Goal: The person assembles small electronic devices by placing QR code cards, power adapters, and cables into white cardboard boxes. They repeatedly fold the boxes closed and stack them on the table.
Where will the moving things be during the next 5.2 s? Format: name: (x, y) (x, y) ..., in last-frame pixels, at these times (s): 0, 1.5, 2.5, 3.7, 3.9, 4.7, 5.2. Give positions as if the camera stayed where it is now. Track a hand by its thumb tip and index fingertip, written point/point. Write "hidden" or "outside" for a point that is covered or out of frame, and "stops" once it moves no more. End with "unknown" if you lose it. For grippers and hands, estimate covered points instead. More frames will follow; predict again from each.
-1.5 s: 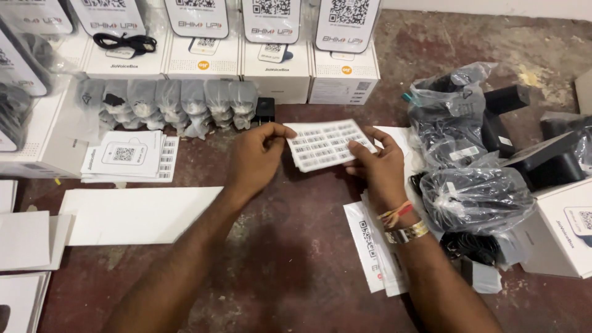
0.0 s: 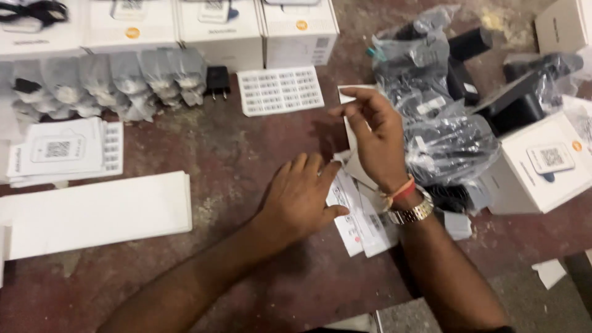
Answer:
barcode sticker sheet: (377, 227) (326, 190) (279, 183) (343, 111) (321, 102) (278, 87) (263, 83)
QR code card in plastic sleeve: (346, 211) hidden (241, 223) stops
left hand: (343, 207)/(335, 164) (300, 172)/(294, 139) (272, 151)/(270, 155) (262, 126)/(260, 94) (264, 116)/(270, 99) (254, 101)/(244, 83) (261, 115)/(267, 96)
right hand: (344, 108)/(337, 90) (354, 146)/(344, 126) (308, 174)/(318, 122) (369, 111)/(374, 93) (353, 94)/(352, 78) (312, 78)/(318, 46) (306, 78)/(318, 47)

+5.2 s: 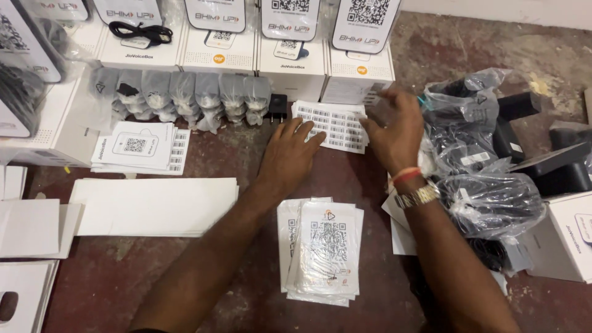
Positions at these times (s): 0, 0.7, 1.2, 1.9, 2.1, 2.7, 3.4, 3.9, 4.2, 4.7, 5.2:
barcode sticker sheet: (333, 127) (328, 124) (318, 127) (318, 127) (318, 127) (318, 127) (318, 127) (318, 127) (318, 127) (318, 127) hidden
QR code card in plastic sleeve: (328, 247) (328, 247) (322, 246) (283, 160) (281, 139) (294, 213) (325, 214) (326, 158) (335, 134) (330, 133) (322, 127)
left hand: (313, 150)/(321, 135) (306, 144)/(320, 129) (319, 229)/(334, 188) (282, 124)/(279, 121) (283, 120)/(274, 99) (300, 192)/(307, 167) (328, 202)/(329, 184) (317, 139)/(311, 126) (318, 148)/(303, 106) (322, 164)/(323, 140) (303, 151)/(308, 130)
right hand: (360, 124)/(376, 100) (356, 143)/(355, 126) (350, 137)/(349, 127) (355, 127)/(334, 129) (339, 139)/(338, 129) (361, 149)/(355, 137) (353, 185)/(358, 159) (354, 170)/(366, 135) (366, 132)/(397, 96) (358, 147)/(380, 98) (359, 151)/(367, 107)

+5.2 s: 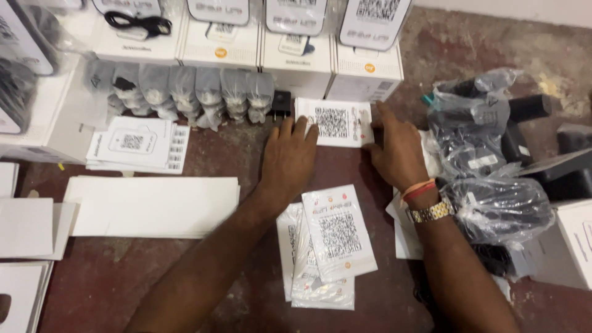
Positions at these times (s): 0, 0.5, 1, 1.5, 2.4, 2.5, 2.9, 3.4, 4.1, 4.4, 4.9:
QR code card in plastic sleeve: (339, 233) (340, 226) (337, 136) (338, 132) (333, 119) (334, 119) (331, 116) (331, 116) (331, 116) hidden hidden
QR code card in plastic sleeve: (321, 290) (321, 290) (321, 290) (321, 290) (321, 290) (321, 290) (321, 290) (329, 228) (325, 143) (345, 124) (337, 121)
left hand: (307, 144)/(313, 122) (328, 213)/(334, 170) (305, 132)/(303, 124) (304, 135)/(293, 109) (306, 144)/(319, 127) (304, 141)/(319, 125) (332, 187)/(328, 175) (322, 211)/(327, 188) (297, 155)/(290, 131) (313, 145)/(301, 92) (304, 144)/(309, 128)
right hand: (366, 145)/(376, 100) (357, 146)/(374, 98) (366, 131)/(371, 96) (370, 130)/(382, 96) (360, 144)/(371, 102) (360, 143)/(371, 104) (359, 144)/(367, 112) (348, 146)/(355, 116) (352, 144)/(352, 121) (374, 118)/(386, 88) (360, 143)/(377, 100)

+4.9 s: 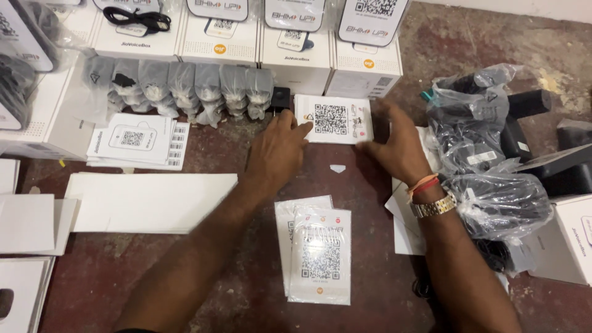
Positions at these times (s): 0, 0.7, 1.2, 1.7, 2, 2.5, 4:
QR code card in plastic sleeve: (320, 255) (320, 255) (320, 236) (328, 219) (325, 132) (333, 142) (333, 120)
left hand: (305, 144)/(310, 128) (333, 209)/(333, 188) (326, 230)/(336, 195) (331, 211)/(337, 173) (315, 126)/(307, 116) (308, 153)/(300, 126) (326, 197)/(326, 167)
right hand: (360, 143)/(376, 101) (355, 146)/(367, 104) (351, 145)/(362, 107) (355, 143)/(364, 110) (367, 131)/(361, 111) (359, 147)/(359, 120) (361, 148)/(371, 107)

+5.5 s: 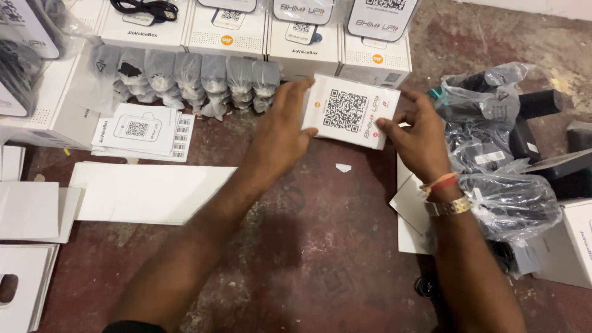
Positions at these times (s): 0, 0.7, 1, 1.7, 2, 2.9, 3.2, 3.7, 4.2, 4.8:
QR code card in plastic sleeve: (350, 112) (342, 112) (342, 114) (334, 111) stops
long white cardboard strip: (410, 185) (410, 185) (410, 185) (410, 185) (421, 174) (378, 153) (341, 172) (307, 209) (264, 204) (170, 204)
left hand: (317, 132)/(308, 81) (303, 137)/(313, 123) (300, 140)/(314, 124) (375, 171)/(378, 150) (421, 162)/(423, 119) (384, 104)/(370, 91) (261, 142)/(257, 123) (237, 209)/(234, 198) (189, 214)/(162, 164) (103, 236)/(104, 150)
right hand: (381, 122)/(400, 92) (368, 142)/(391, 88) (369, 141)/(387, 89) (414, 191)/(437, 142) (406, 215)/(433, 179) (429, 213)/(444, 201) (418, 232)/(447, 186) (367, 208)/(371, 198) (341, 207)/(347, 173) (230, 191)/(239, 144)

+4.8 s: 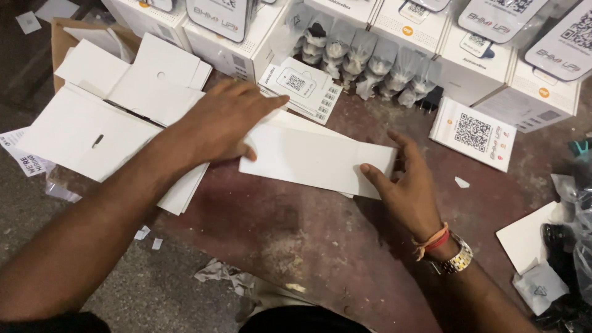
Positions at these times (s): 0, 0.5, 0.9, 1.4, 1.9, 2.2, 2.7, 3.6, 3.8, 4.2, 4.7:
long white cardboard strip: (316, 159) (310, 149) (301, 147) (303, 150) (298, 149) (293, 146) stops
left hand: (253, 164)/(284, 97) (272, 181)/(304, 122) (259, 164)/(288, 114) (245, 164)/(279, 85) (240, 159)/(253, 68) (243, 155)/(257, 76) (256, 171)/(291, 113) (351, 198)/(386, 149) (462, 254)/(485, 220) (498, 282)/(525, 258) (552, 247)/(540, 208)
right hand: (365, 169)/(387, 133) (360, 168)/(384, 134) (340, 199)/(377, 141) (347, 213)/(394, 144) (355, 209)/(404, 149) (345, 204)/(391, 146) (330, 212)/(388, 135) (379, 211)/(424, 153) (525, 246)/(560, 220) (582, 280)/outside (572, 268)/outside

